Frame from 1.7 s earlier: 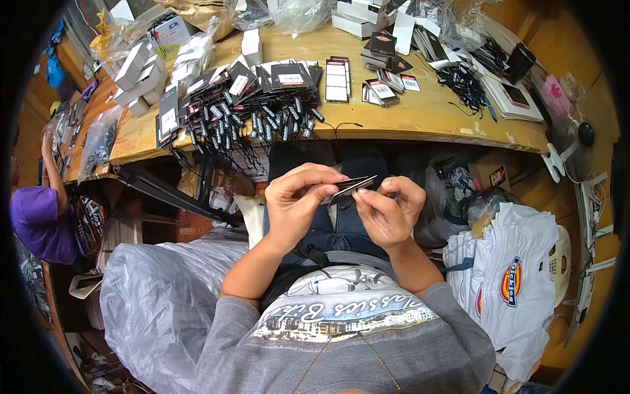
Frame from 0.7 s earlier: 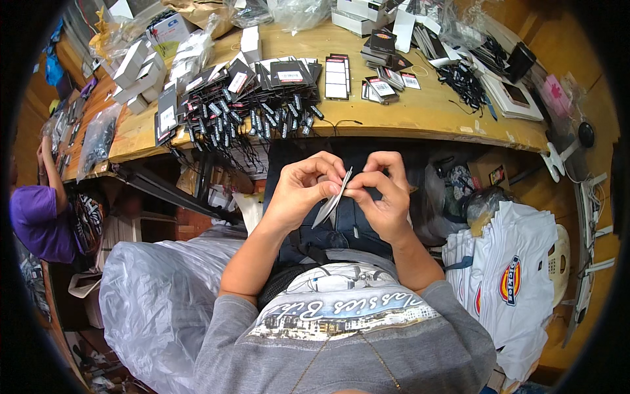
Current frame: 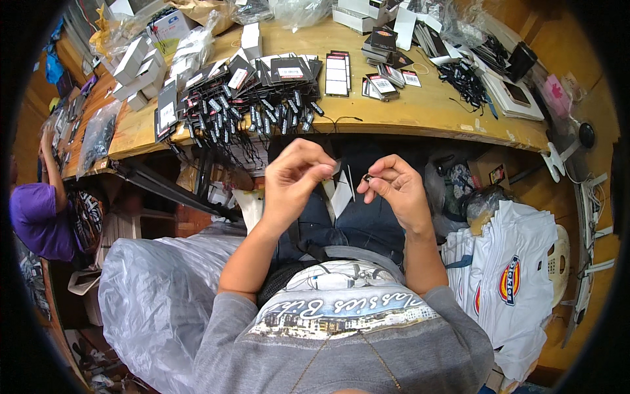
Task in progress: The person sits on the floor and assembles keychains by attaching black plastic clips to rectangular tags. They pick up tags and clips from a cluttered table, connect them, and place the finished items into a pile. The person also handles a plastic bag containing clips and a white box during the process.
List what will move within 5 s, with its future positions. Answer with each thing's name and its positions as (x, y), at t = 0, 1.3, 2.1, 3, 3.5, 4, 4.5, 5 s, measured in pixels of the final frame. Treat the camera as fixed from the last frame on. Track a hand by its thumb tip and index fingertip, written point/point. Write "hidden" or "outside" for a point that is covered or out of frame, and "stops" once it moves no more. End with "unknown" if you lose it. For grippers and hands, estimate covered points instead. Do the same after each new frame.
bundle of black and white hang tags: (340, 192) (336, 199) (365, 179) (273, 70) hidden hidden hidden hidden
long white tag with black lines: (337, 75) (337, 75) (337, 75) (337, 75) (336, 75) (344, 63) (358, 43) (343, 60)
small barcode tag: (411, 79) (411, 79) (411, 79) (411, 79) (411, 81) (422, 75) (387, 33) (336, 30)
black cord with plastic clip: (366, 178) (359, 182) (381, 136) (304, 125) hidden hidden hidden hidden
left hand: (328, 167)/(330, 162) (354, 178)/(349, 164) (371, 170)/(370, 162) (276, 56)/(289, 58) (329, 81)/(319, 56) (338, 48)/(333, 32) (344, 13)/(349, 13) (333, 21)/(327, 18)
right hand: (372, 180)/(369, 174) (367, 181)/(367, 175) (380, 135)/(386, 140) (330, 122)/(322, 113) (409, 88)/(414, 73) (425, 69)/(430, 63) (393, 25)/(395, 20) (364, 84)/(365, 73)

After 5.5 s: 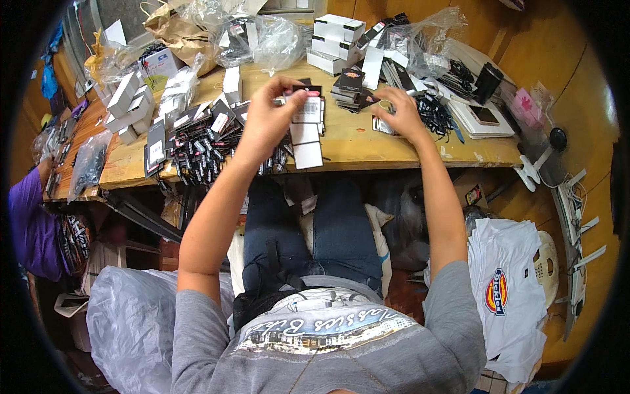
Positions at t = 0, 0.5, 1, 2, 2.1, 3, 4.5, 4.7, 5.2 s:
long white tag with black lines: (306, 141) (318, 155) (309, 182) (317, 195) (313, 193) (314, 221) (326, 221) (330, 221) (323, 239)
small barcode tag: (307, 106) (312, 120) (307, 149) (323, 165) (325, 166) (321, 179) (340, 180) (349, 189) (335, 203)
black Dickies logo tag: (349, 79) (348, 80) (347, 81) (342, 178) (334, 186) (329, 201) (345, 202) (352, 208) (341, 221)
black cord with plastic clip: hidden hidden hidden hidden hidden hidden hidden (408, 96) (388, 160)
left hand: (304, 92)/(301, 89) (309, 106)/(306, 102) (303, 137)/(300, 132) (319, 158)/(314, 142) (319, 162)/(313, 142) (316, 176)/(319, 169) (332, 177)/(342, 166) (341, 185)/(354, 169) (326, 202)/(337, 192)
right hand: (374, 106)/(378, 95) (327, 84)/(350, 66) (332, 87)/(351, 68) (345, 162)/(352, 153) (339, 167)/(346, 158) (422, 128)/(423, 123) (485, 31)/(481, 32) (393, 109)/(396, 101) (341, 182)/(349, 173)

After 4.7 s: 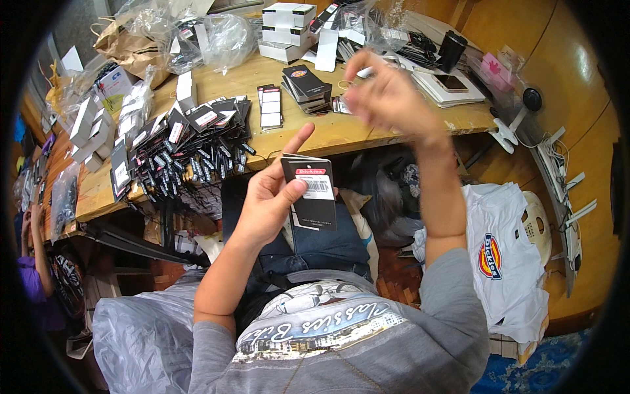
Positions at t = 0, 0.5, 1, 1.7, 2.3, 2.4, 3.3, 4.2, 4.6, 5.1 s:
long white tag with black lines: (297, 219) (295, 237) (264, 238) (263, 248) (280, 250) (282, 251) hidden hidden hidden hidden
small barcode tag: (313, 181) (303, 197) (252, 195) (257, 204) (271, 205) (272, 206) (283, 208) (285, 215) stops
black Dickies logo tag: (315, 204) (308, 218) (262, 214) (266, 224) (281, 224) (281, 225) (262, 211) (268, 215) (265, 215) (276, 218)
black cord with plastic clip: (364, 73) (353, 144) (343, 192) (354, 177) (352, 197) (334, 201) hidden hidden hidden hidden
left hand: (304, 179)/(316, 159) (294, 197)/(305, 185) (241, 196)/(251, 176) (250, 206)/(257, 188) (265, 204)/(271, 192) (266, 205)/(270, 193) (277, 211)/(273, 203) (268, 214)/(269, 202) (271, 216)/(269, 203) (271, 220)/(277, 205)
right hand: (350, 89)/(353, 80) (307, 174)/(314, 163) (343, 198)/(334, 193) (424, 163)/(420, 162) (394, 167)/(388, 161) (348, 178)/(344, 175) (290, 205)/(293, 202) (290, 207)/(294, 206) (289, 210)/(295, 209) (289, 211)/(294, 211)

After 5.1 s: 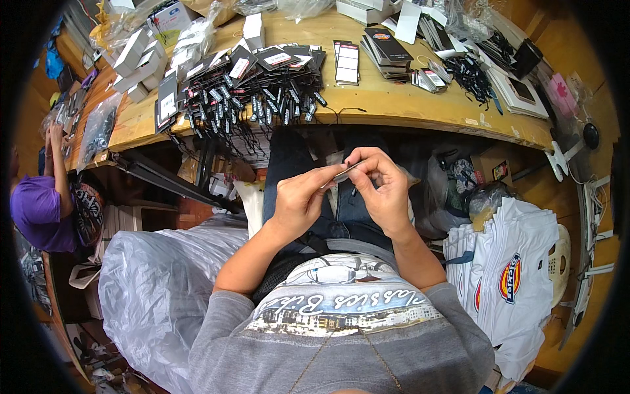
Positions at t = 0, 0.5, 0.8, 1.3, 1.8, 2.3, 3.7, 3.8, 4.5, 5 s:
small barcode tag: (344, 174) (339, 178) (346, 176) (339, 181) (314, 172) hidden hidden hidden (369, 159) (364, 148)
black Dickies logo tag: (335, 178) (333, 176) (342, 176) (332, 191) (309, 188) (315, 185) (340, 202) (339, 205) (356, 168) (360, 159)
black cord with plastic clip: hidden hidden hidden hidden (339, 180) (371, 169) (362, 175) (361, 177) (385, 145) (385, 130)
thin black string: (348, 109) (348, 109) (348, 109) (348, 109) (348, 109) (348, 109) (348, 109) (348, 109) (350, 109) (332, 116)
left hand: (328, 180)/(340, 165) (326, 172)/(330, 162) (328, 181)/(330, 175) (332, 183)/(334, 178) (304, 162)/(302, 162) (305, 169)/(300, 169) (351, 175)/(346, 157) (351, 174)/(346, 158) (338, 134)/(338, 116) (320, 153)/(330, 143)
right hand: (351, 174)/(355, 175) (345, 181)/(355, 177) (347, 184)/(358, 181) (344, 186)/(353, 181) (351, 187)/(352, 180) (374, 170)/(368, 162) (372, 168)/(371, 173) (371, 168)/(370, 174) (383, 145)/(386, 148) (381, 127)/(387, 134)

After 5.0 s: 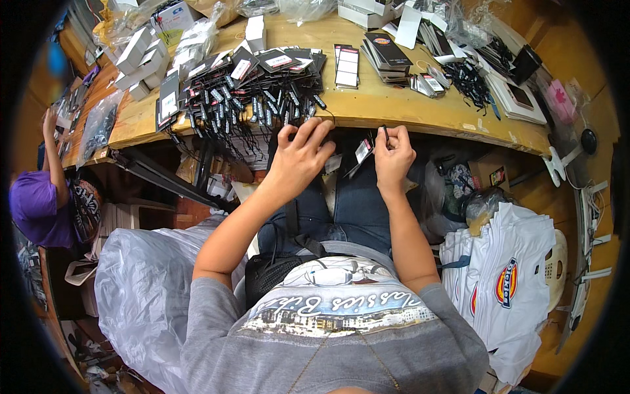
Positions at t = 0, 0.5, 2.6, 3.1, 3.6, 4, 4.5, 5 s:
black Dickies logo tag: (358, 162) (322, 218) (179, 101) hidden hidden hidden hidden hidden
black cord with plastic clip: (384, 134) (352, 164) hidden hidden hidden hidden hidden hidden
left hand: (319, 155)/(330, 145) (353, 189)/(353, 146) (183, 100)/(178, 87) (186, 76)/(190, 66) (183, 64)/(187, 52) (333, 57)/(334, 35) (355, 77)/(340, 58) (266, 36)/(251, 21)
right hand: (380, 130)/(386, 138) (353, 164)/(359, 161) unknown

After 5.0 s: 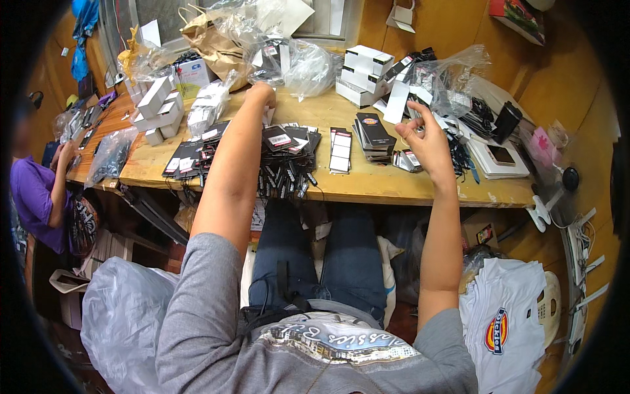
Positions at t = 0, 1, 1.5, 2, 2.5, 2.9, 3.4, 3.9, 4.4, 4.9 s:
thick white block of tags: (268, 112) (379, 199) (363, 218) (361, 224) (360, 227) (345, 221) (366, 240) (360, 245) (340, 241) (333, 238)
white paper band: hidden (361, 210) (349, 230) (347, 235) (376, 238) (382, 252) (288, 243) (228, 233) hidden hidden
left hand: (270, 107)/(258, 91) (376, 212)/(371, 179) (361, 232)/(352, 193) (361, 239)/(355, 202) (351, 230)/(355, 216) (320, 207)/(356, 203) (364, 268)/(357, 220) (219, 255)/(217, 227) (336, 253)/(341, 234) (332, 250)/(334, 225)
right hand: (395, 126)/(409, 109) (381, 217)/(400, 192) (373, 227)/(390, 190) (370, 232)/(385, 198) (378, 224)/(379, 210) (413, 221)/(413, 216) (366, 246)/(390, 199) (377, 256)/(395, 214) (349, 242)/(376, 218) (336, 256)/(349, 240)

